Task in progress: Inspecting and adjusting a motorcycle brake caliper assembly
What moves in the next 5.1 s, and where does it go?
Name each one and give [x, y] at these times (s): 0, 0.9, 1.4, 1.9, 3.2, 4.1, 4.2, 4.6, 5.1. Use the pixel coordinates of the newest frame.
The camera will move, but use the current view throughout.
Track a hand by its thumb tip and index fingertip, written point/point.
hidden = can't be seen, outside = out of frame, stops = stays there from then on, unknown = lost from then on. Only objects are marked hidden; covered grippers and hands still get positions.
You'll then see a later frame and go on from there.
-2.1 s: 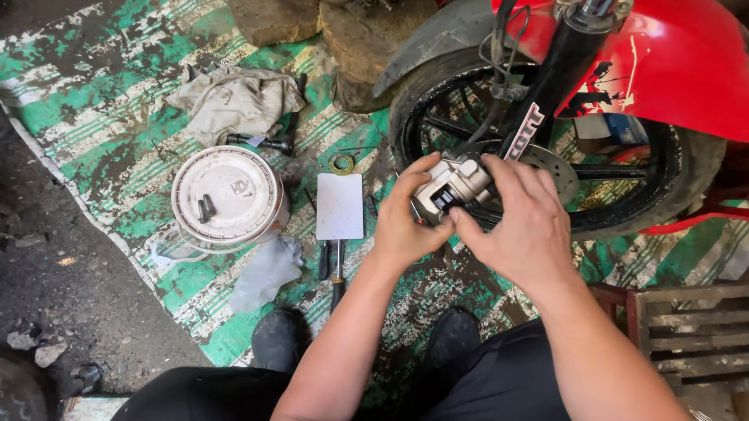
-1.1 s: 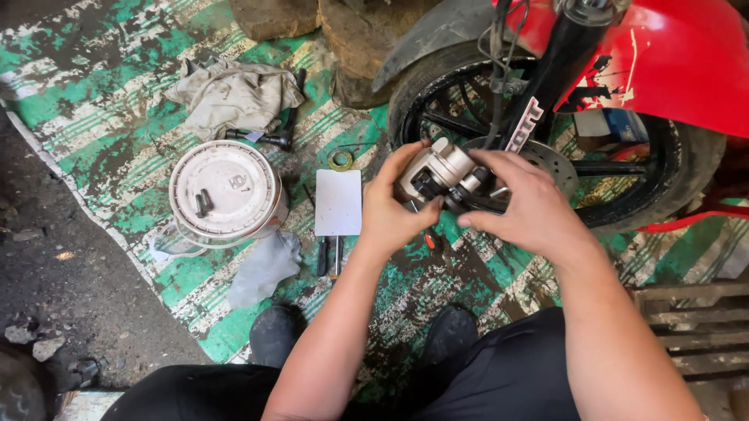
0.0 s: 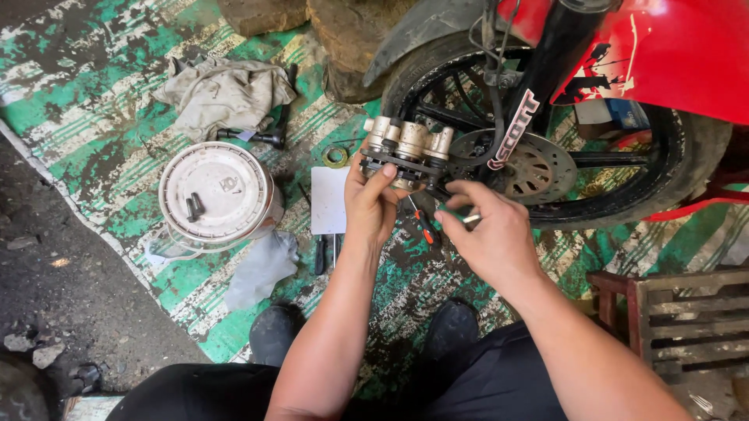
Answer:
silver brake caliper: [407, 153] [410, 161] [407, 172] [404, 162] [395, 191] [413, 189] [415, 191] [410, 187] [400, 183]
short silver hex key: [470, 219] [466, 189] hidden hidden [452, 233] [466, 209] [452, 211] [450, 203] [435, 193]
left hand: [393, 166]/[377, 135] [399, 181]/[374, 144] [401, 200]/[372, 154] [399, 187]/[371, 147] [317, 169]/[361, 157] [386, 176]/[404, 150] [389, 170]/[411, 154] [385, 161]/[403, 144] [379, 153]/[398, 140]
right hand: [441, 214]/[446, 188] [433, 194]/[453, 165] [436, 196]/[444, 188] [433, 192]/[432, 165] [413, 203]/[410, 181] [467, 213]/[463, 186] [457, 224]/[451, 200] [456, 212]/[454, 203] [436, 191]/[433, 190]

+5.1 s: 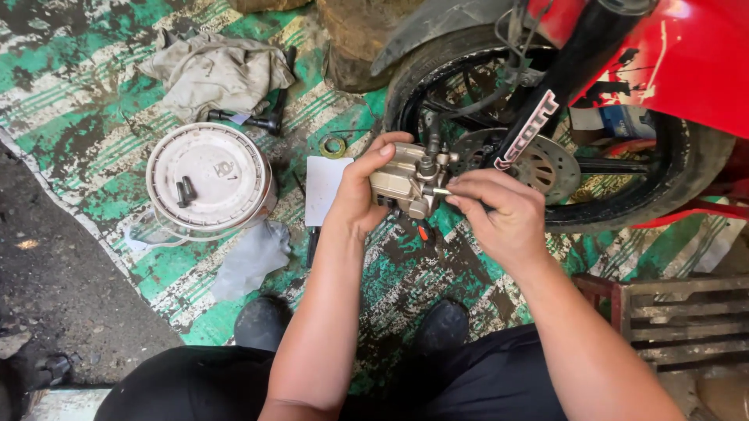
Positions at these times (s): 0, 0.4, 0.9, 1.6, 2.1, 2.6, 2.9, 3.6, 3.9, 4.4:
silver brake caliper: [408, 179] [407, 179] [408, 182] [405, 183] [409, 180] [410, 179] [416, 179] [463, 205] [462, 192] [491, 215]
short silver hex key: [442, 192] [432, 193] [437, 196] [429, 192] [451, 216] [451, 217] [456, 215] [241, 172] [203, 152] [203, 152]
left hand: [390, 147]/[408, 134] [387, 143]/[407, 135] [395, 147]/[408, 137] [390, 143]/[409, 144] [400, 146]/[405, 138] [407, 153]/[405, 138] [418, 157]/[410, 144] [437, 180]/[453, 169] [444, 189]/[451, 171] [458, 213]/[457, 197]
right hand: [450, 191]/[447, 189] [445, 193]/[439, 197] [447, 196]/[444, 194] [438, 187]/[437, 189] [457, 194]/[452, 185] [451, 194]/[451, 189] [452, 194]/[461, 192] [260, 164]/[269, 158] [306, 162]/[310, 160] [304, 189]/[313, 185]

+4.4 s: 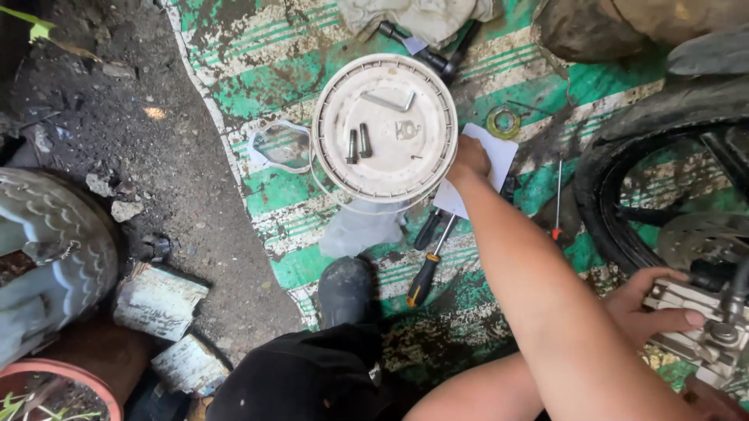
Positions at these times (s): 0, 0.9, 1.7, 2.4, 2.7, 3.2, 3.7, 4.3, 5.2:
silver brake caliper: [706, 331] [626, 286] [644, 291] [671, 303] [684, 290] [658, 270] [671, 288] [658, 275] [692, 283]
long dark hex key: hidden outside outside [742, 350] [728, 323] [709, 397] [709, 326] [717, 410] [715, 319]
left hand: [657, 306]/[650, 272] [603, 248]/[651, 239] [622, 257]/[671, 238] [682, 300]/[702, 246] [725, 316]/[706, 227] [673, 240]/[666, 202] [687, 282]/[674, 222] [663, 249]/[663, 206] [707, 240]/[707, 215]
right hand: [436, 161]/[446, 157] outside outside outside [723, 347]/outside outside [655, 372]/[683, 350] outside [666, 351]/[684, 338]

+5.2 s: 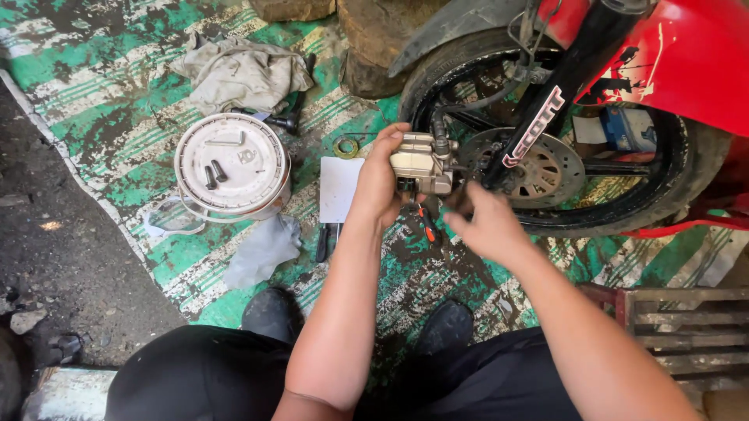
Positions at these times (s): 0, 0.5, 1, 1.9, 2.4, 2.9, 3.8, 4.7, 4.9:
long dark hex key: [460, 187] [467, 182] [447, 201] [443, 216] [466, 172] [472, 170] [484, 164] [485, 152] [457, 172]
left hand: [401, 134]/[410, 127] [420, 153]/[420, 136] [393, 146]/[399, 127] [401, 148]/[400, 127] [413, 151]/[412, 134] [412, 156]/[410, 136] [420, 168]/[419, 141] [418, 165]/[416, 139] [402, 152]/[405, 130]
right hand: [446, 217]/[456, 208] [492, 169]/[483, 167] [447, 228]/[439, 231] [441, 259]/[432, 257] [485, 165]/[462, 138] [465, 205]/[448, 180] [496, 158]/[475, 129] [499, 147]/[469, 120] [464, 175]/[461, 139]

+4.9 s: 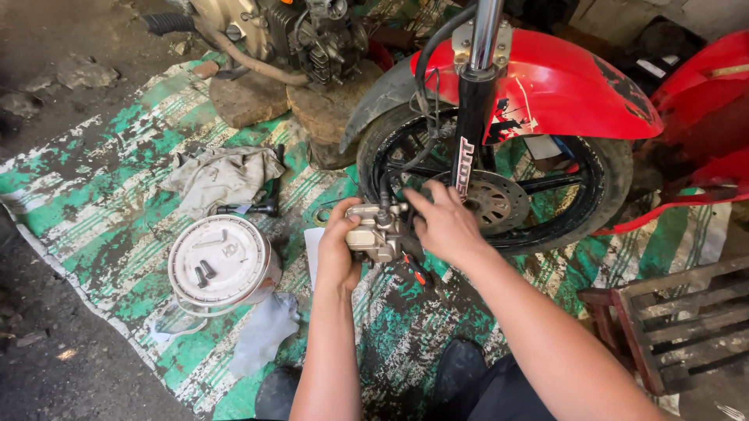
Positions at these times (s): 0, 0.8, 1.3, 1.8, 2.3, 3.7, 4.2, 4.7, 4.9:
silver brake caliper: [376, 233] [385, 233] [419, 245] [434, 257] [431, 253] [412, 263] [401, 259] stops
long dark hex key: [411, 222] hidden hidden hidden hidden [439, 245] [422, 245] stops
left hand: [356, 218]/[358, 199] [379, 227]/[369, 212] [437, 285]/[409, 223] [449, 283]/[417, 238] [442, 281]/[417, 237] [400, 248]/[414, 239] [389, 247]/[399, 224] [391, 245]/[398, 222] [392, 245]/[395, 218]
right hand: [417, 223]/[407, 195] [411, 232]/[408, 261] [435, 249]/[439, 274] [453, 267]/[462, 293] [446, 261]/[454, 294] [450, 251]/[438, 243] [428, 248]/[420, 240] stops

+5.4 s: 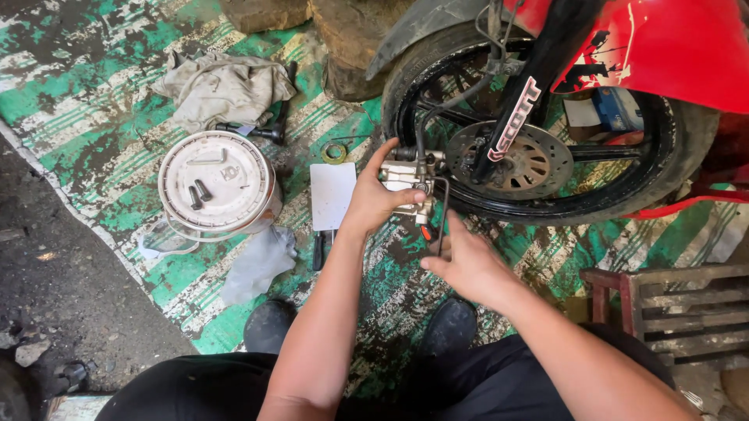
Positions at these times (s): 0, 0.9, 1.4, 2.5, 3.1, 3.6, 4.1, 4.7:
long dark hex key: [444, 213] [442, 201] [472, 153] [447, 197] [459, 170] [475, 134] [439, 203] [439, 215]
left hand: [426, 195]/[394, 137] [427, 195]/[399, 129] [434, 216]/[414, 144] [429, 194]/[404, 126] [430, 200]/[409, 133] [435, 208]/[416, 139] [422, 194]/[399, 130] [426, 188]/[397, 120]
right hand: [424, 267]/[447, 213] [436, 229]/[421, 246] [480, 129]/[491, 112] [448, 225]/[440, 216] [463, 198]/[451, 165] [482, 174]/[460, 131] [454, 253]/[426, 231] [461, 268]/[428, 246]

